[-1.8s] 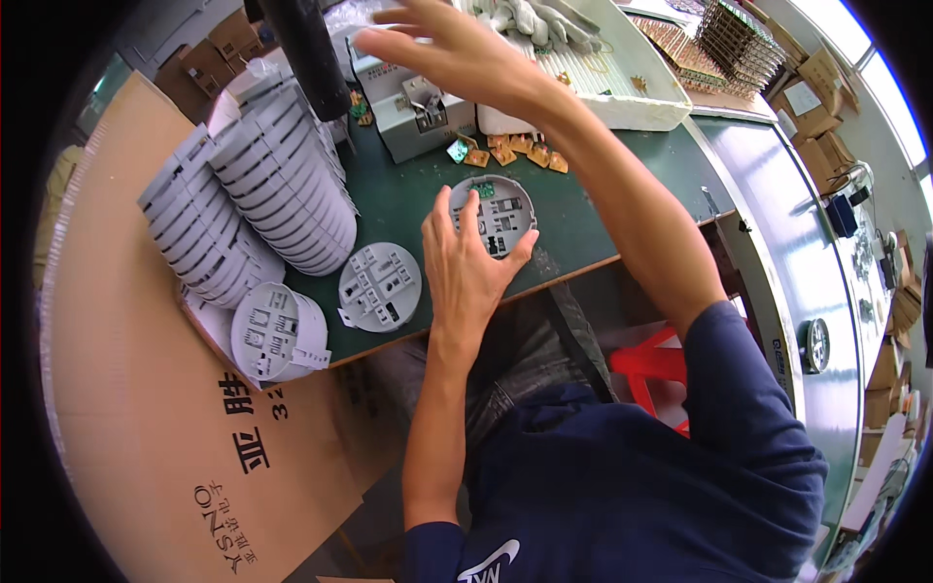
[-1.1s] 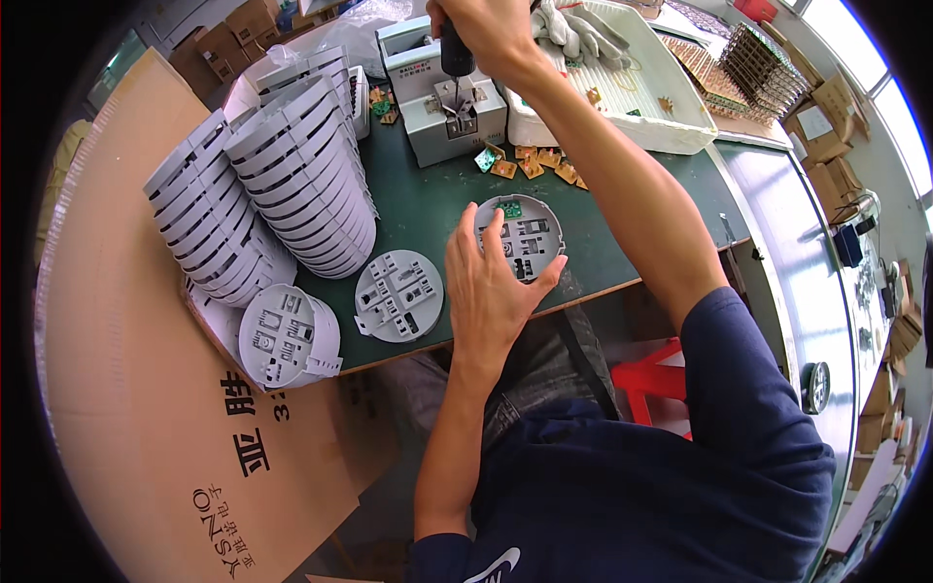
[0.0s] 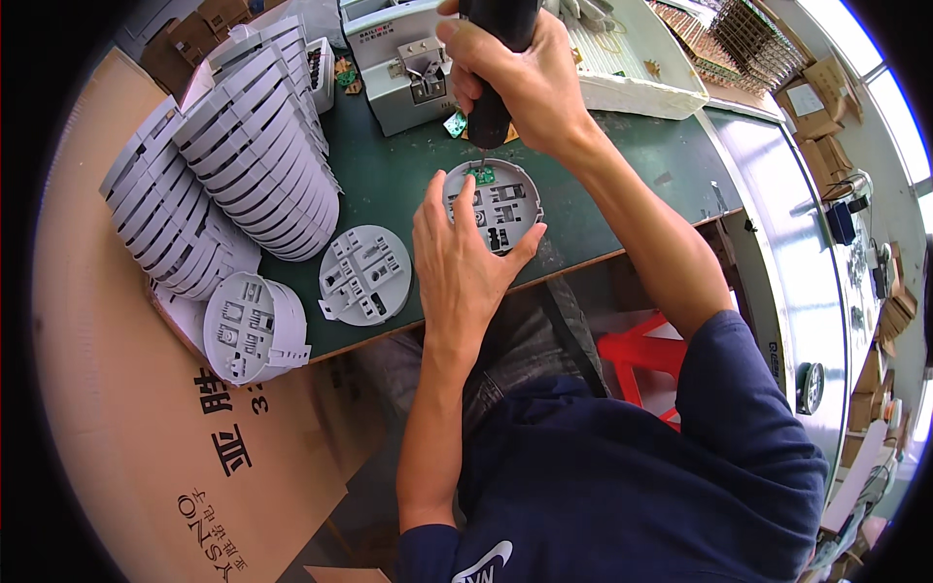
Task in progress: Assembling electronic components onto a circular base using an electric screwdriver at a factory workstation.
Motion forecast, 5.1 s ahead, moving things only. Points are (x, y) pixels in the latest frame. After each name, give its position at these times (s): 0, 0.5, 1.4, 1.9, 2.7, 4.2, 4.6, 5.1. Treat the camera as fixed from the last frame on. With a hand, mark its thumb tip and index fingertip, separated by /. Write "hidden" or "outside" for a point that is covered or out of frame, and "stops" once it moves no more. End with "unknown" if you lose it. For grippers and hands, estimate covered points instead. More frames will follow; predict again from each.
black electric screwdriver: (497, 66) (478, 69) (316, 24) stops
round grey plastic base: (491, 207) (489, 201) (533, 261) (794, 180) (830, 292) stops
round grey plastic base: hidden hidden (378, 260) (378, 260) (376, 231) (520, 190) stops
small green and tan circuit board: hidden hidden hidden hidden (569, 144) (539, 192) (518, 243) (541, 231)
left hand: (536, 228)/(463, 181) (535, 226)/(462, 179) (545, 228)/(452, 148) (464, 283)/(392, 215) (421, 254)/(335, 191) (524, 208)/(528, 185) (509, 234)/(505, 231) (518, 247)/(520, 226)
right hand: (426, 28)/(425, 17) (409, 48)/(428, 56) (476, 128)/(462, 79) (796, 185)/(804, 165) (558, 149)/(579, 122) (541, 227)/(532, 164) (536, 249)/(502, 211) (542, 239)/(521, 206)

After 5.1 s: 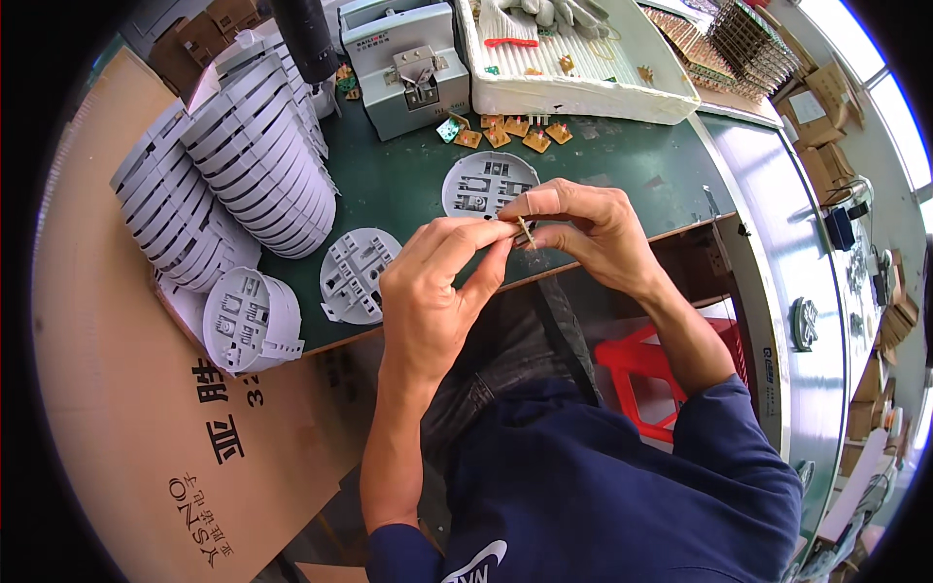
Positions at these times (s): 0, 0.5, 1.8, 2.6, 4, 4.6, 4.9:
black electric screwdriver: (305, 36) (305, 36) (305, 36) (305, 36) (456, 54) (474, 75) (460, 80)
round grey plastic base: (488, 191) (488, 191) (488, 191) (500, 193) (473, 204) stops
small green and tan circuit board: (525, 232) (547, 205) (517, 172) (493, 164) (464, 178) stops
left hand: (501, 246)/(502, 226) (515, 244)/(479, 179) (511, 204)/(482, 171) (540, 225)/(474, 166) (524, 236)/(456, 187) unknown
right hand: (527, 240)/(506, 207) (545, 228)/(523, 188) (523, 189)/(508, 162) (516, 178)/(499, 154) (403, 9)/outside (424, 41)/(421, 23) (407, 66)/(422, 72)

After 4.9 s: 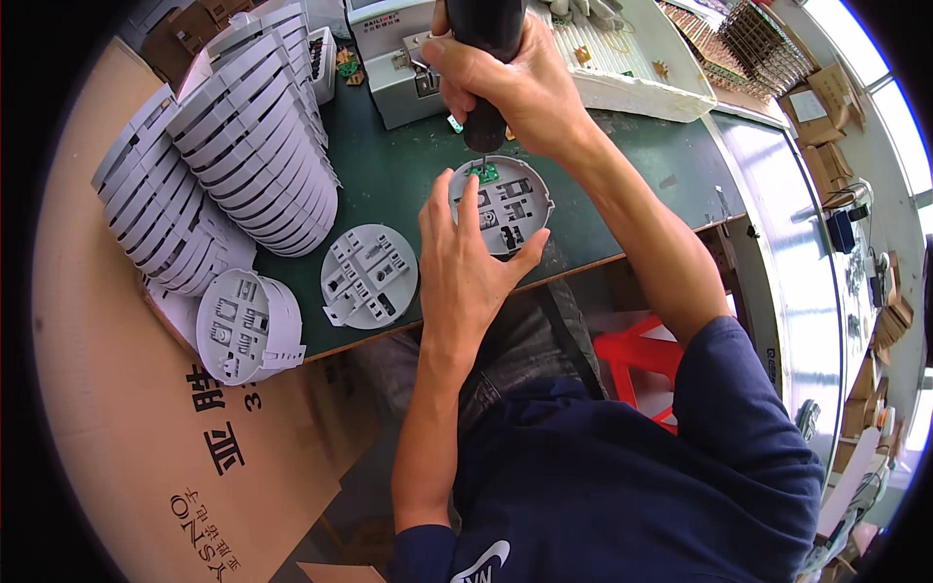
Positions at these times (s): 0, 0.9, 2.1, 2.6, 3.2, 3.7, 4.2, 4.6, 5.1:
black electric screwdriver: (485, 66) (394, 33) (332, 19) stops
round grey plastic base: (499, 206) (803, 360) stops
round grey plastic base: (369, 277) (376, 268) (408, 255) (441, 229) (479, 218) stops
small green and tan circuit board: hidden hidden (573, 130) (558, 137) (530, 211) (502, 217) (508, 233) (521, 222) (454, 189)
left hand: (538, 234)/(470, 178) (416, 297)/(352, 222) (304, 278)/(411, 171) (438, 244)/(381, 177) (482, 206)/(472, 183) (482, 216)/(478, 208) (497, 232)/(487, 216) (499, 239)/(470, 201) (518, 253)/(426, 178)
right hand: (426, 47)/(441, 55) (357, 67)/(379, 4) (770, 183)/(768, 164) (552, 146)/(560, 130) (508, 220)/(525, 182) (495, 223)/(507, 191) (514, 238)/(493, 196) (522, 230)/(507, 186) (474, 193)/(457, 162)

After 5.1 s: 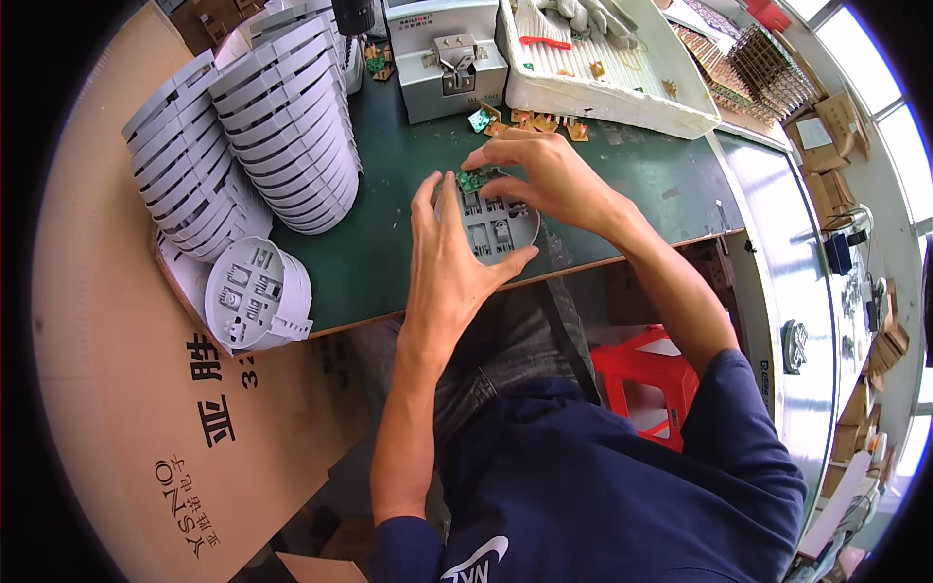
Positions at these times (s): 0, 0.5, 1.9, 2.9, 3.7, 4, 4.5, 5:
black electric screwdriver: (353, 16) (353, 16) (353, 16) (459, 5) (458, 83) (449, 91) (435, 84) (432, 60)
round grey plastic base: (491, 216) (469, 221) (462, 222) (463, 223) (466, 222) (466, 221) (465, 220) (451, 220)
small green and tan circuit board: (472, 181) (488, 175) (440, 190) stops
left hand: (525, 251)/(444, 173) (486, 268)/(422, 177) (495, 259)/(431, 194) (501, 262)/(432, 197) (499, 258)/(433, 195) (499, 259)/(432, 197) (501, 257)/(434, 195) (443, 292)/(375, 238)
right hand: (487, 190)/(474, 160) (496, 194)/(489, 166) (465, 204)/(452, 186) outside (409, 18)/(404, 10) (397, 33)/(398, 32) (370, 66)/(406, 93) outside/(402, 8)

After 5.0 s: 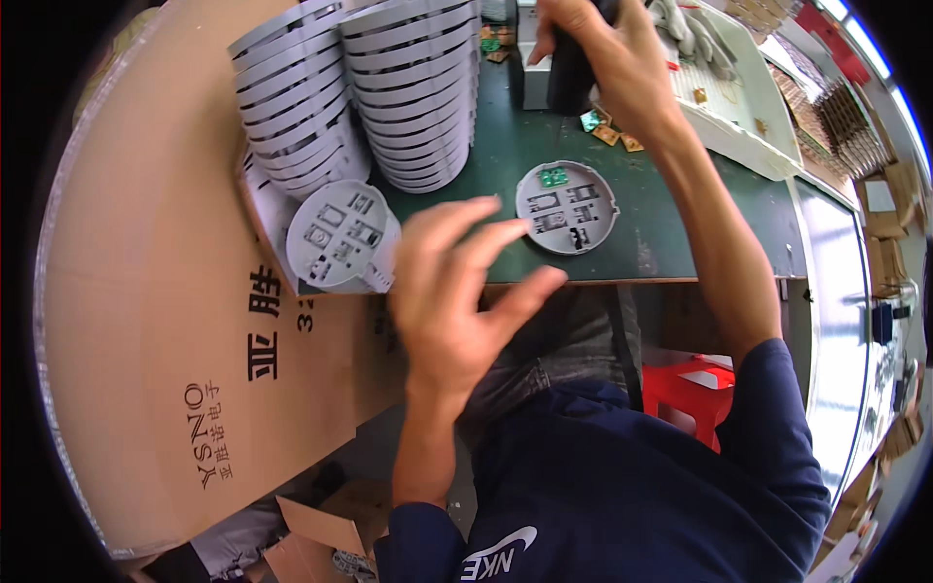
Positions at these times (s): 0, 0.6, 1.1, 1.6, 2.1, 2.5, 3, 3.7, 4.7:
black electric screwdriver: (574, 55) outside stops
round grey plastic base: (566, 207) (557, 235) (829, 268) (847, 361) (830, 432) stops
round grey plastic base: (337, 233) (336, 228) (539, 214) (557, 214) (559, 218) (500, 206) (508, 202) (563, 212) (560, 214)
small green and tan circuit board: (553, 176) (546, 204) hidden hidden hidden hidden hidden hidden hidden
small green and tan circuit board: hidden hidden (677, 151) (677, 151) (677, 151) (696, 176) (688, 172) (630, 192) (550, 178)
left hand: (541, 273)/(491, 207) (383, 242)/(304, 190) (574, 239)/(509, 170) (556, 268)/(546, 164) (545, 240)/(541, 179) (412, 191)/(517, 165) (420, 183)/(515, 161) (594, 240)/(572, 182) (587, 252)/(525, 166)
right hand: outside (573, 290)/(552, 244) (841, 260)/(842, 256) (851, 351)/(851, 355) (667, 155)/(691, 145) (689, 159)/(695, 152) (697, 162)/(675, 141) (616, 215)/(613, 177) (558, 191)/(546, 161)

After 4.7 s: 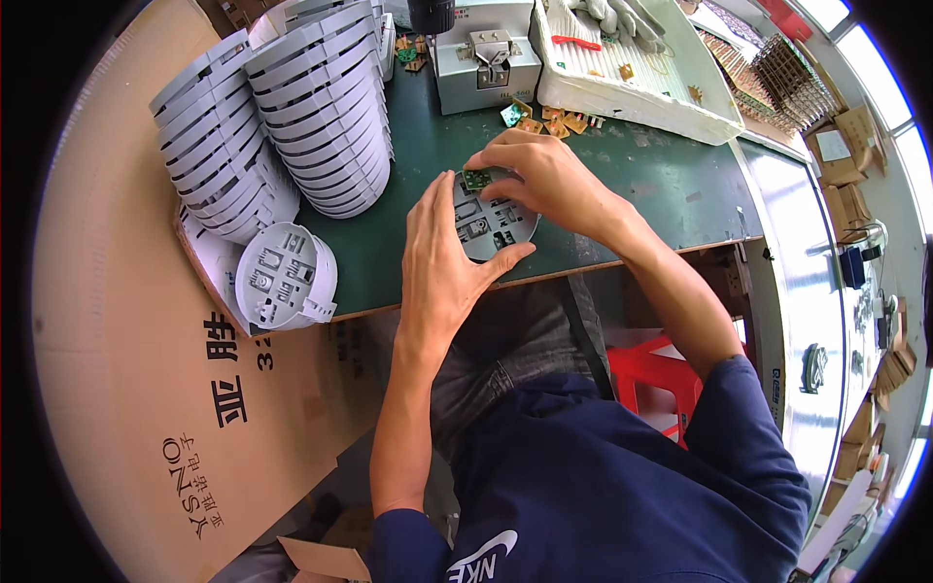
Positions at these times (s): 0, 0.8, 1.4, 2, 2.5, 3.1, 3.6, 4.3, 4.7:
black electric screwdriver: (430, 16) (430, 16) (430, 16) (430, 16) (486, 13) (498, 24) (493, 74) (492, 82) (477, 85)
left hand: (526, 248)/(451, 171) (530, 248)/(458, 188) stops
right hand: (489, 190)/(472, 162) (493, 189)/(487, 176) (491, 191)/(488, 178) (470, 42)/(464, 14) outside outside (430, 19)/outside (439, 19)/(441, 23) (407, 56)/(441, 78)

